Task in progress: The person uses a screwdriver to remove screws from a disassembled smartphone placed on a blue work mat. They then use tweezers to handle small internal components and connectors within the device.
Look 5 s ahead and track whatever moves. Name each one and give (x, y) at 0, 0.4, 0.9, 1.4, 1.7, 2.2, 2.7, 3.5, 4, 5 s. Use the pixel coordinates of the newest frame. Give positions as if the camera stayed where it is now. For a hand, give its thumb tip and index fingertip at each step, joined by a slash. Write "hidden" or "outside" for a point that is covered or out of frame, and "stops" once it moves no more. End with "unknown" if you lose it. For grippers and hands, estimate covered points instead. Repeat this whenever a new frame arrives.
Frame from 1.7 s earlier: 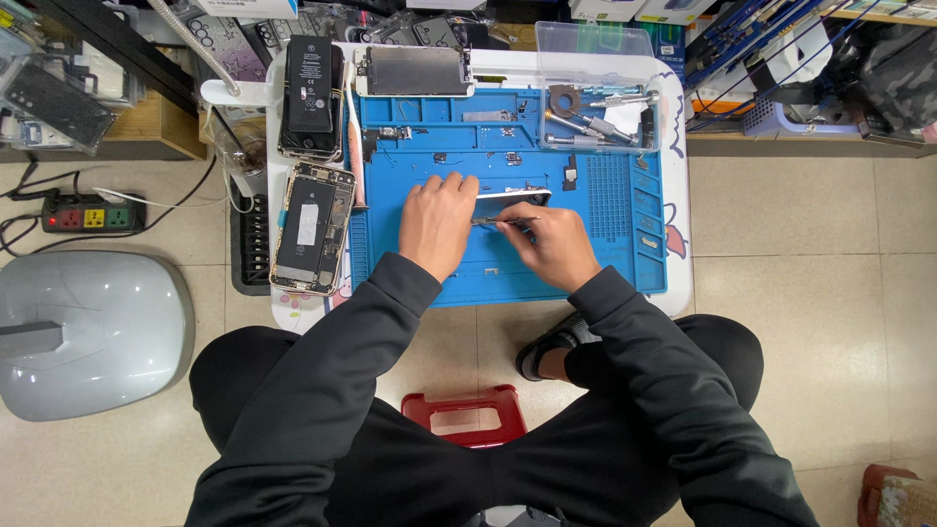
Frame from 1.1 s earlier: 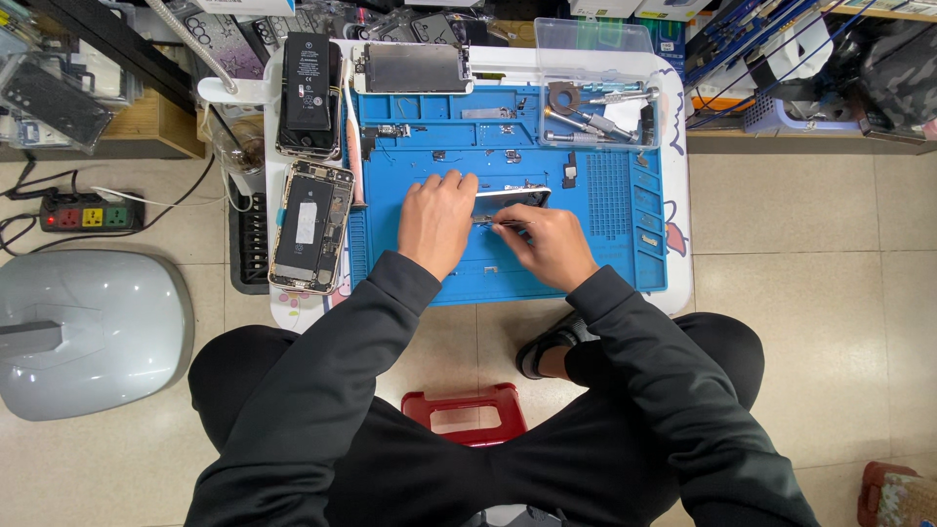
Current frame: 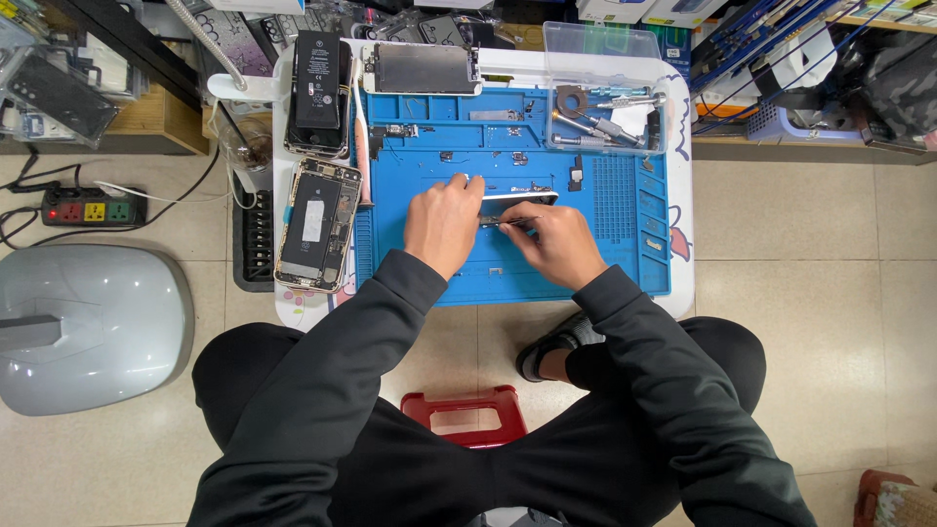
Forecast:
metal tweezers: (511, 222) (558, 201) (558, 126) (544, 119) (543, 120) (549, 121) (581, 182) (524, 230) stops
right hand: (509, 225)/(503, 220) (531, 206)/(526, 203) (545, 133)/(543, 128) (533, 133)/(533, 129) (533, 135)/(533, 129) (538, 132)/(536, 128) (543, 188)/(541, 188) (508, 236)/(503, 230) stops

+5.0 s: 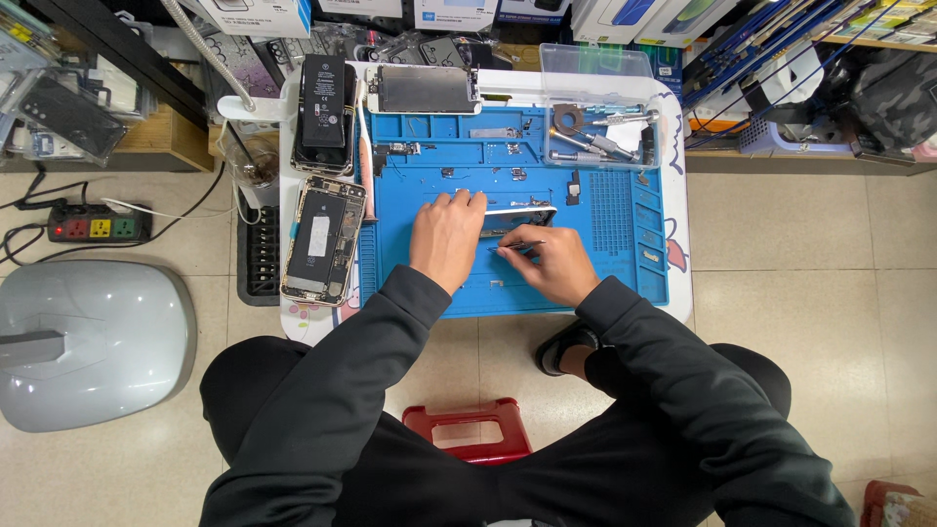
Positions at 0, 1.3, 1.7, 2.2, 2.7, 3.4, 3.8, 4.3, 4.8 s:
silver phone housing: (505, 221) (503, 221) (504, 221) (504, 222) (503, 222) (502, 220) (502, 224) (500, 222) (505, 200)
metal tweezers: (518, 246) (547, 137) (535, 134) (533, 133) (548, 126) (651, 163) (633, 212) (628, 209) (622, 205)
left hand: (461, 228)/(476, 203) (473, 236)/(476, 205) (476, 235)/(479, 204) (477, 234)/(478, 205) (479, 235)/(478, 207) (477, 232)/(478, 206) (471, 232)/(479, 215) (472, 226)/(474, 227) (488, 229)/(499, 228)
right hand: (506, 247)/(500, 245) (529, 144)/(529, 141) (516, 142)/(517, 138) (511, 141)/(512, 140) (525, 131)/(526, 128) (648, 165)/(641, 152) (622, 202)/(620, 195) (613, 184)/(614, 166) (535, 195)/(526, 207)

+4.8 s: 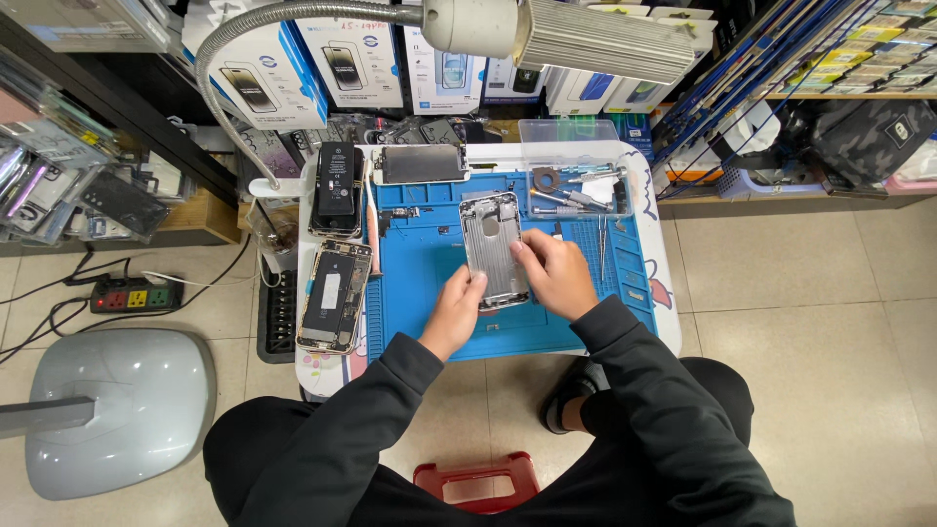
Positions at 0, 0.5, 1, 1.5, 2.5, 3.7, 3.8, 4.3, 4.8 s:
silver phone housing: (495, 250) (481, 278) (474, 277) (478, 285) stops
silver precision screwdriver: (586, 201) (586, 201) (586, 201) (586, 201) (592, 191) (525, 214) (506, 230) (487, 245) (482, 248)
left hand: (480, 276)/(491, 275) (446, 269)/(436, 248) (462, 290)/(430, 251) (447, 315)/(442, 269) (460, 308)/(457, 278) stops
right hand: (518, 244)/(512, 255) (496, 249)/(493, 240) (493, 306)/(488, 262) (495, 310)/(486, 278) (578, 186)/(577, 184) (508, 220)/(507, 216) (491, 232)/(491, 233) (475, 252)/(476, 244) (475, 257)/(474, 249)

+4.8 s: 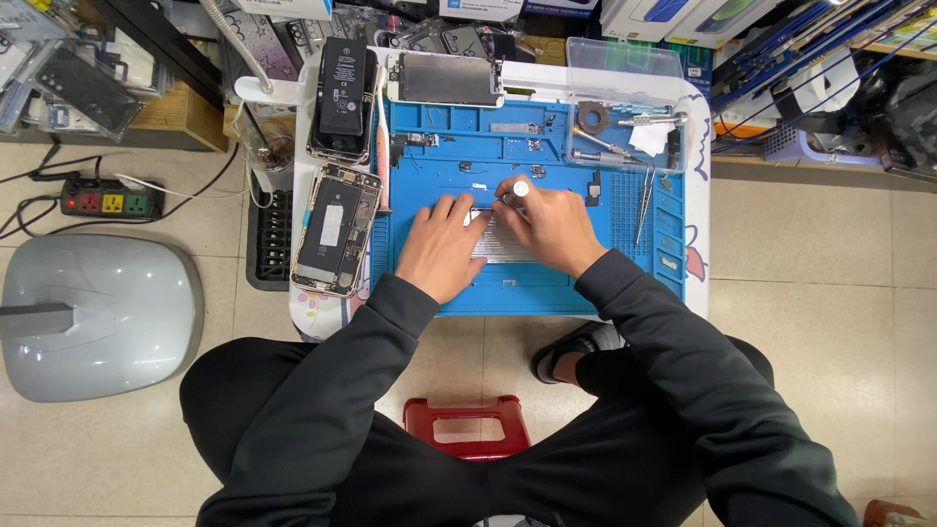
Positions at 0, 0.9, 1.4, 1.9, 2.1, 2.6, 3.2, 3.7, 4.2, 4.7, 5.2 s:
silver precision screwdriver: (512, 195) (499, 199) (500, 198) (502, 206) (502, 205) (496, 205) (495, 204) (500, 204) stops

